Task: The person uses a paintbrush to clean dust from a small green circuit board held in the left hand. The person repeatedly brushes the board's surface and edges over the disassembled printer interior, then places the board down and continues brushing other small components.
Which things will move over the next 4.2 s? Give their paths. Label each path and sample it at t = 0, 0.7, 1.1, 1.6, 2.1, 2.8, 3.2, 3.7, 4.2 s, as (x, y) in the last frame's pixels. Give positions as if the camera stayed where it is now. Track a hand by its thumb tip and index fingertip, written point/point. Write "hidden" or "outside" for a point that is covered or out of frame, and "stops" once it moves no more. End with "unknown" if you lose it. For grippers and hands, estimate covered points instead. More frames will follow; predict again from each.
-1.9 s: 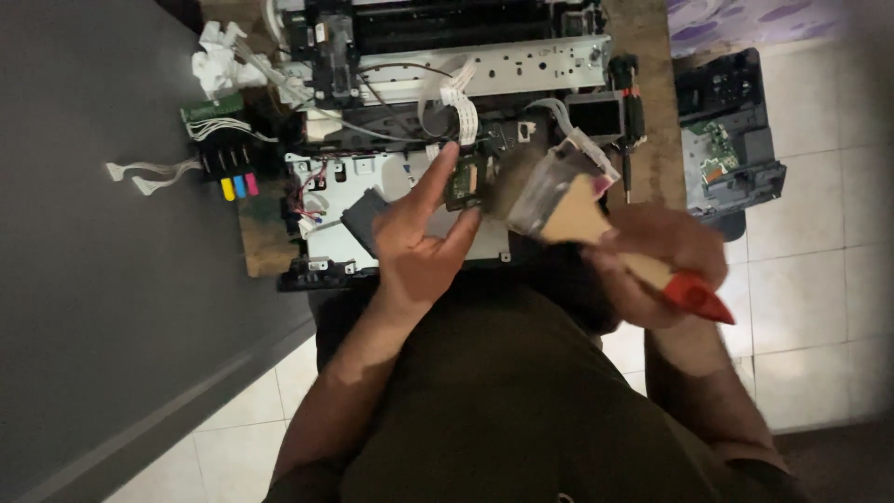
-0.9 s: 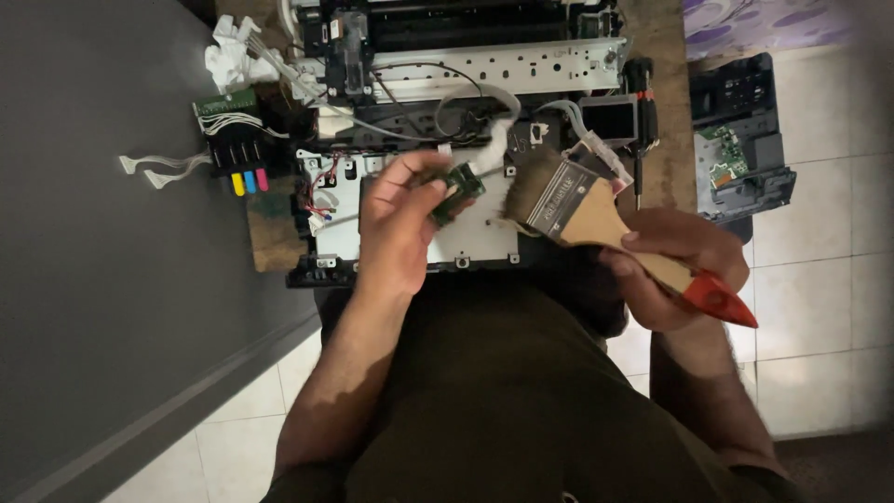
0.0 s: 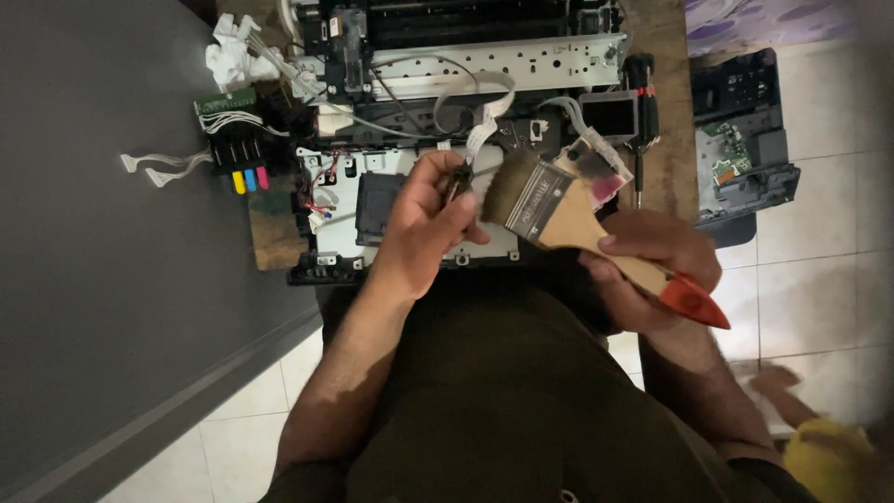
wooden paintbrush with red handle tip: (590, 231) (572, 257) (579, 264) (586, 249) (576, 261) (583, 260) (573, 262) (580, 255) (591, 235)
small green circuit board with ribbon cable: (458, 186) (476, 189) (478, 188) (476, 189) (474, 192) (481, 194) (477, 188) (483, 193) (483, 200)
left hand: (470, 195)/(469, 168) (473, 191)/(511, 173) (465, 190)/(520, 183) (464, 186)/(512, 176) (464, 187)/(514, 169) (469, 190)/(524, 170) (464, 184)/(515, 161) (469, 184)/(521, 164) (454, 184)/(514, 158)
right hand: (593, 239)/(597, 236) (542, 266)/(553, 201) (527, 244)/(531, 204) (538, 237)/(543, 193) (529, 247)/(540, 207) (536, 239)/(547, 200) (529, 243)/(534, 204) (542, 232)/(561, 188) (547, 227)/(567, 172)

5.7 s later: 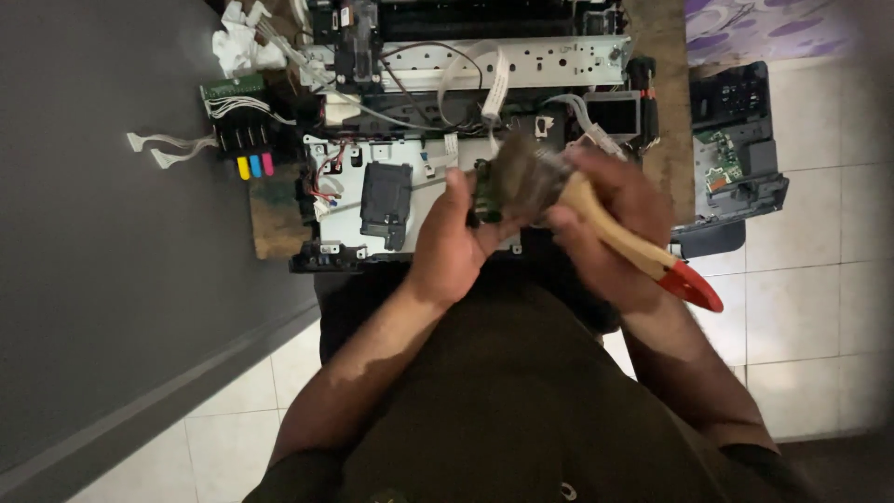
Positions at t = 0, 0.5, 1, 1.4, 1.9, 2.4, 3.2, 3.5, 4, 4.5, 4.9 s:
wooden paintbrush with red handle tip: (598, 217) (570, 240) (576, 242) (577, 239) (570, 244) (602, 232) (713, 222) (715, 228) (669, 228) (572, 239) (571, 191)
small green circuit board with ribbon cable: (486, 190) (477, 187) (480, 182) (476, 179) (476, 180) (482, 191) (500, 177) (497, 177) (470, 176) (469, 175) (464, 170)
left hand: (443, 168)/(520, 147) (438, 171)/(527, 153) (448, 172)/(524, 148) (450, 173)/(520, 152) (453, 173)/(521, 149) (458, 171)/(510, 145) (503, 193)/(491, 148) (500, 195)/(487, 150) (492, 190)/(485, 147) (465, 164)/(513, 139) (456, 144)/(509, 134)
right hand: (543, 209)/(559, 159) (531, 232)/(547, 178) (544, 228)/(557, 179) (538, 231)/(552, 182) (545, 236)/(557, 190) (572, 221)/(593, 179) (694, 215)/(710, 175) (695, 218)/(710, 177) (650, 221)/(660, 159) (537, 194)/(542, 141) (500, 214)/(494, 170)

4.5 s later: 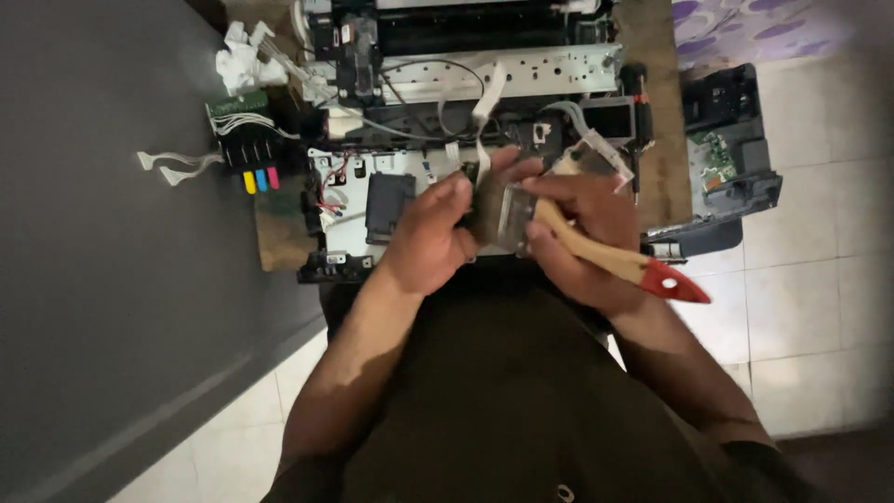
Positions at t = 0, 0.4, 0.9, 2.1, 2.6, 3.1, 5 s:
wooden paintbrush with red handle tip: (576, 240) (571, 194) (552, 228) (540, 243) (543, 251) (570, 217) hidden
small green circuit board with ribbon cable: (472, 182) (470, 187) (468, 198) (465, 188) (460, 184) (472, 183) (500, 172)
left hand: (468, 171)/(514, 145) (458, 152)/(509, 140) (439, 157)/(500, 149) (446, 164)/(503, 155) (440, 182)/(495, 172) (448, 166)/(497, 159) (463, 169)/(516, 158)
right hand: (540, 198)/(543, 147) (503, 218)/(496, 176) (507, 214)/(505, 161) (495, 245)/(506, 186) (497, 256)/(518, 194) (537, 211)/(546, 157) unknown

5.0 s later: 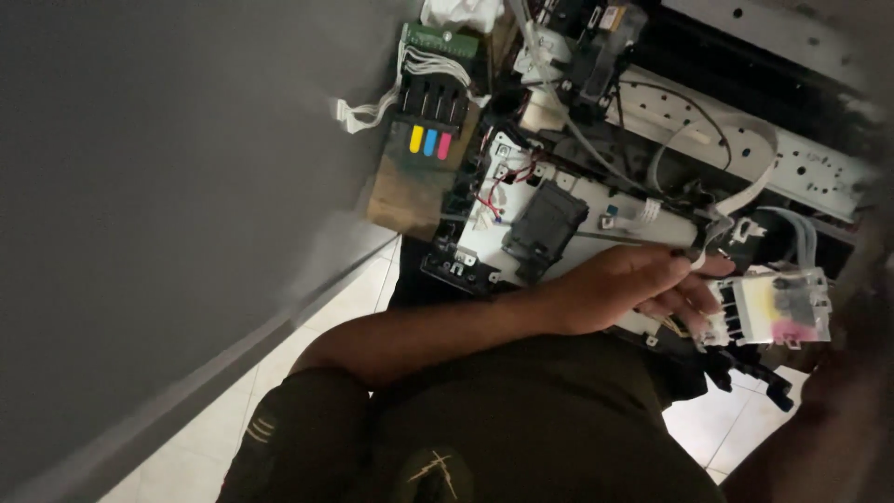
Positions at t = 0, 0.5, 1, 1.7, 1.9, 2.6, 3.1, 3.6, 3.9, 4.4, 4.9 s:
wooden paintbrush with red handle tip: hidden (869, 343) (877, 350) (878, 354) (859, 344) (877, 349) (883, 348) outside outside outside (890, 350)
small green circuit board with ribbon cable: (684, 263) (683, 270) (683, 270) (649, 299) stops
wooden table holding a disassembled printer: (657, 140) (657, 140) (657, 140) (657, 140) (657, 140) (647, 160) (656, 165) (668, 163) stops
left hand: (681, 267)/(726, 268) (681, 279)/(725, 284) (693, 278)/(728, 276) (632, 318)/(649, 295) (485, 388)/(454, 404) (398, 240)/(413, 261) (392, 248)/(396, 249) (404, 248)/(407, 256) (405, 243)/(413, 252) (403, 244)/(405, 261) (399, 241)/(402, 261)

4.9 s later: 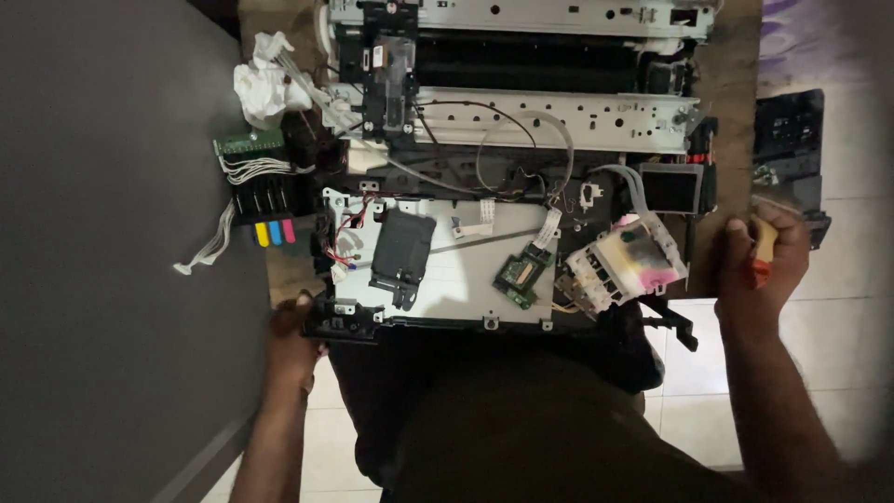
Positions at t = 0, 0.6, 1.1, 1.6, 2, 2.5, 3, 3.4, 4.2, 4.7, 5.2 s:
wooden paintbrush with red handle tip: (765, 240) (764, 233) (763, 233) (764, 229) (764, 224) (764, 216) (815, 231) (708, 296) (707, 265) (757, 278) (598, 294)
small green circuit board with ribbon cable: (522, 274) (522, 274) (522, 274) (522, 274) (522, 274) (522, 274) (522, 274) (522, 274) (522, 253) (517, 262) (508, 238)
wooden table holding a disassembled printer: (503, 134) (500, 132) (499, 137) (497, 140) (501, 149) (487, 151) (493, 136) stops
left hand: (305, 292)/(317, 310) (304, 292)/(310, 318) (307, 299)/(308, 296) (307, 296)/(326, 306) (306, 307)/(313, 325) (311, 320)/(324, 320) (324, 330)/(323, 329) (457, 358)/(444, 332) (517, 272)/(510, 249) (521, 264)/(525, 259) (490, 246)/(514, 221)
right hand: (736, 224)/(752, 214) (737, 225)/(753, 216) (735, 221)/(756, 212) (733, 220)/(756, 207) (734, 215)/(756, 205) (735, 208)/(762, 200) (779, 230)/(804, 214) (685, 305)/(681, 263) (671, 271)/(701, 203) (721, 282)/(779, 212) (573, 301)/(578, 250)

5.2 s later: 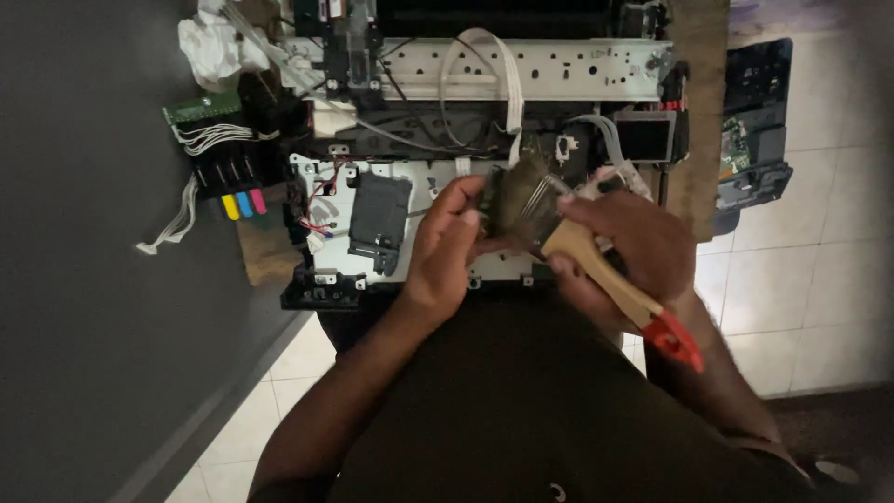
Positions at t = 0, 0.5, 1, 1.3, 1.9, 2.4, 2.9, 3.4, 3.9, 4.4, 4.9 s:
wooden paintbrush with red handle tip: (584, 251) (596, 234) (610, 232) (637, 268) (604, 285) (620, 267) (614, 263) (628, 228) (614, 271) (618, 270) (623, 254)
small green circuit board with ribbon cable: (492, 203) (504, 205) stops
left hand: (474, 210)/(498, 184) (472, 203)/(497, 169) (485, 206)/(510, 175) (488, 211)/(509, 178) (484, 211)/(511, 179) (476, 214)/(501, 177) (484, 205)/(510, 169) (487, 209)/(508, 168) (484, 215)/(508, 179) (491, 219)/(515, 186) (493, 227)/(507, 184)
right hand: (559, 261)/(563, 210) (568, 234)/(586, 177) (569, 233)/(578, 196) (602, 286)/(577, 245) (568, 281)/(557, 240) (585, 267)/(568, 229) (560, 257)/(553, 229) (554, 289)/(543, 241) (566, 267)/(563, 206) (571, 260)/(568, 216) (590, 239)/(598, 189)

